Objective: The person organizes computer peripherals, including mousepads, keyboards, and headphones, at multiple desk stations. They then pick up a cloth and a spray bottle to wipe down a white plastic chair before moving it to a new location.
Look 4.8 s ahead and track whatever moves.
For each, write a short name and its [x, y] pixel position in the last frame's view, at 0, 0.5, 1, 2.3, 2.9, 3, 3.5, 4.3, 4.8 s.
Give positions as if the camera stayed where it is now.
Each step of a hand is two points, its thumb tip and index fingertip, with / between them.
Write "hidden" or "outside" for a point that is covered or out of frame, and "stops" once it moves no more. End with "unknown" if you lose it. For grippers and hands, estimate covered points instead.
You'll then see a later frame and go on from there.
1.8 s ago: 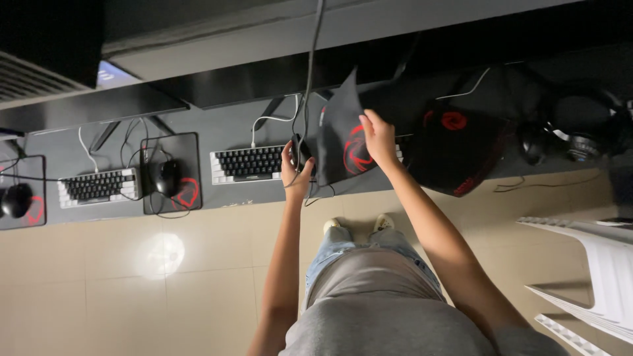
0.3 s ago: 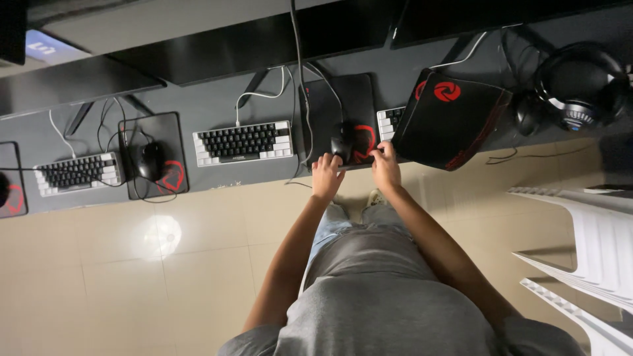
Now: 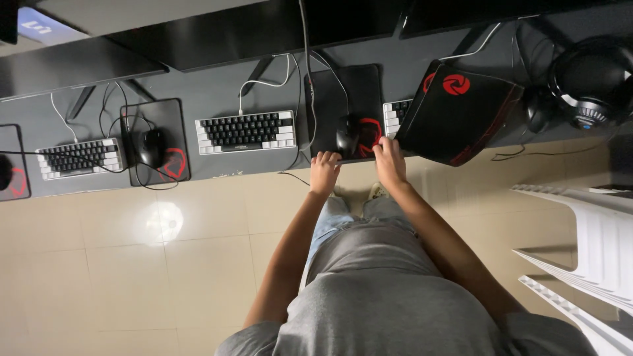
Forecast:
black mousepad with red outline logo: [344, 111] [342, 114] [344, 113] [326, 120] [326, 120] [326, 120] [326, 120] [336, 115] [340, 115]
left hand: [340, 167]/[339, 158] [340, 165]/[339, 165] [338, 165]/[336, 165] [219, 153]/[197, 148] [224, 150]/[204, 149] [225, 152]/[206, 149] [225, 151]/[206, 147] [316, 172]/[318, 168] [316, 166]/[317, 167]
right hand: [378, 157]/[375, 148] [368, 162]/[371, 160] [343, 155]/[348, 127] [298, 138]/[299, 141] [280, 144]/[292, 140] [282, 143]/[293, 137] [283, 145]/[294, 131] [373, 154]/[381, 148] [378, 153]/[384, 151]

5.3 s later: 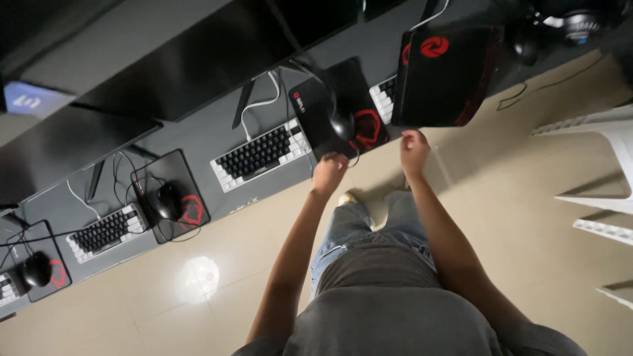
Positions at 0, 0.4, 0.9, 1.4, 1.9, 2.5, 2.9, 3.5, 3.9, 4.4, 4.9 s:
black mousepad with red swirl logo: [448, 77] [448, 77] [441, 78] [454, 76] outside outside outside outside stops
black mousepad with red outline logo: [405, 57] [404, 60] [397, 59] [407, 52] outside outside outside outside stops
black over-ear headphones: [574, 20] [574, 20] [574, 20] [574, 20] [574, 20] [574, 20] [574, 20] [573, 1] [573, 1] [579, 5] outside
left hand: [346, 162]/[345, 162] [415, 112]/[404, 96] [409, 96]/[395, 87] [416, 86]/[409, 84] outside outside outside [568, 12]/[560, 1] [594, 46]/[571, 14] [596, 44]/[572, 16] outside
right hand: [405, 135]/[406, 132] [470, 98]/[484, 87] [460, 90]/[469, 89] [483, 71]/[491, 60] outside outside outside outside [612, 32]/[614, 8] [612, 34]/outside outside

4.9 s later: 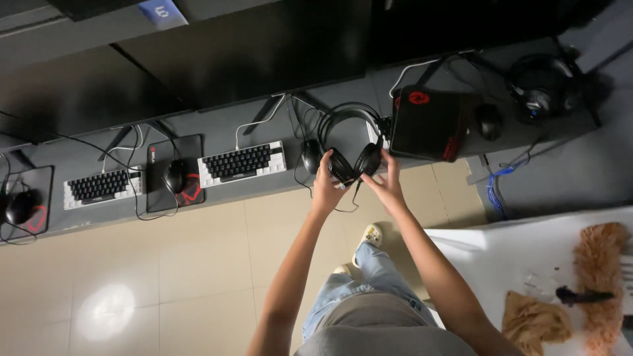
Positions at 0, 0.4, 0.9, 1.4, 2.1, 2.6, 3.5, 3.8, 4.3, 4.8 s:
black over-ear headphones: [352, 142] [352, 159] [345, 102] outside outside outside hidden hidden hidden hidden
left hand: [353, 182]/[331, 150] [348, 210]/[320, 170] [338, 187]/[271, 135] outside outside outside [383, 172]/[382, 165] [389, 172]/[381, 158] [401, 169]/[404, 169] [391, 157]/[389, 151]
right hand: [362, 178]/[383, 149] [359, 208]/[390, 164] [355, 191]/[418, 124] outside outside outside [412, 158]/[415, 147] [431, 159]/[449, 143] [445, 157]/[450, 157] [419, 160]/[413, 156]

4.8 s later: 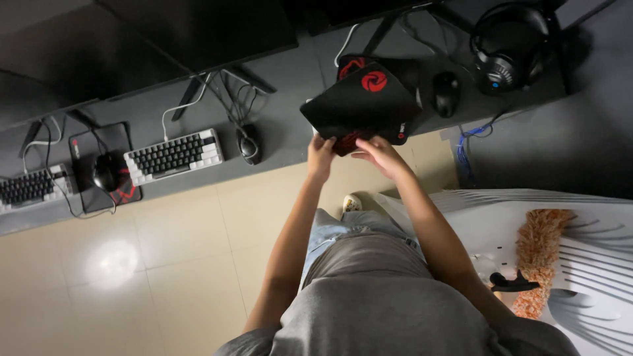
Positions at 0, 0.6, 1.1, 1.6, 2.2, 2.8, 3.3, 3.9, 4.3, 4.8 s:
black mousepad with red swirl logo: [360, 107] [306, 132] [277, 130] [258, 126] [239, 111] [279, 115] [257, 115] stops
black wired mouse: [249, 144] [249, 144] [245, 135] [247, 140] [244, 138] [204, 113] [237, 122] [253, 125] [247, 127] [244, 138]
left hand: [334, 138]/[332, 129] [267, 137]/[263, 127] [252, 131]/[256, 118] [260, 144]/[243, 117] [256, 139]/[244, 117] [219, 118]/[204, 98] [263, 139]/[249, 112] [272, 140]/[259, 113] [266, 140]/[255, 114] [260, 168]/[263, 163]
right hand: [360, 144]/[355, 138] [334, 140]/[335, 139] [314, 145]/[316, 138] [298, 117]/[299, 110] [258, 90]/[265, 86] [302, 141]/[308, 139] [275, 153]/[274, 148] [276, 157]/[271, 164] [277, 160]/[277, 163] [278, 162]/[277, 158]

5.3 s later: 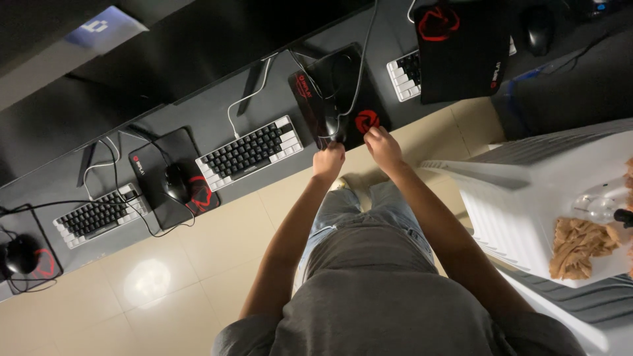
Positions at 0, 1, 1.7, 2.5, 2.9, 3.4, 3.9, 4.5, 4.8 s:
black and white keyboard: [249, 153] [248, 154] [261, 148] [263, 146] [257, 144] stops
left hand: [341, 153]/[341, 154] [241, 180]/[218, 177] [249, 175]/[230, 174] [269, 170]/[252, 165] [325, 166]/[325, 160] [327, 161]/[328, 159] [329, 160]/[329, 159] [344, 164]/[345, 162] [377, 154]/[379, 149]
right hand: [366, 142]/[367, 143] [288, 158]/[262, 126] [302, 153]/[276, 120] [310, 160]/[287, 127] [339, 161]/[336, 154] [374, 131]/[381, 112] [333, 137]/[324, 115] [342, 127]/[326, 112] [376, 130]/[369, 105]

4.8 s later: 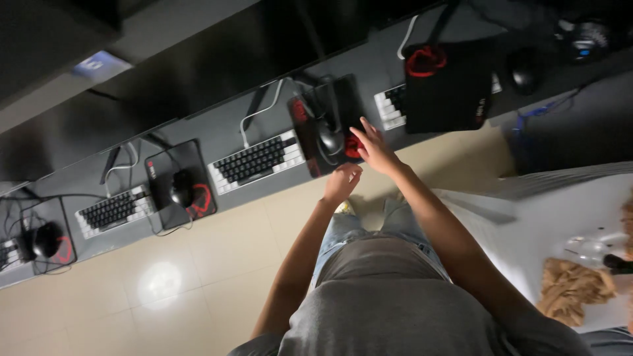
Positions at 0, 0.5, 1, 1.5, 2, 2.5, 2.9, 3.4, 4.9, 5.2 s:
black mousepad with red outline logo: [449, 87] [449, 85] [437, 95] [438, 85] [454, 75] [459, 81] stops
black over-ear headphones: [590, 28] [590, 28] [590, 28] [590, 28] [590, 28] [590, 1] outside outside hidden hidden
left hand: [358, 175]/[360, 170] [410, 122]/[401, 108] [409, 110]/[398, 100] [414, 99]/[404, 82] [502, 80]/[510, 56] [573, 56]/[580, 8] [593, 41]/[589, 5] outside unknown
right hand: [359, 152]/[352, 128] [472, 111]/[484, 92] [462, 123]/[466, 119] [469, 105]/[472, 96] [550, 81]/[550, 74] [604, 21]/outside [626, 4]/outside outside unknown

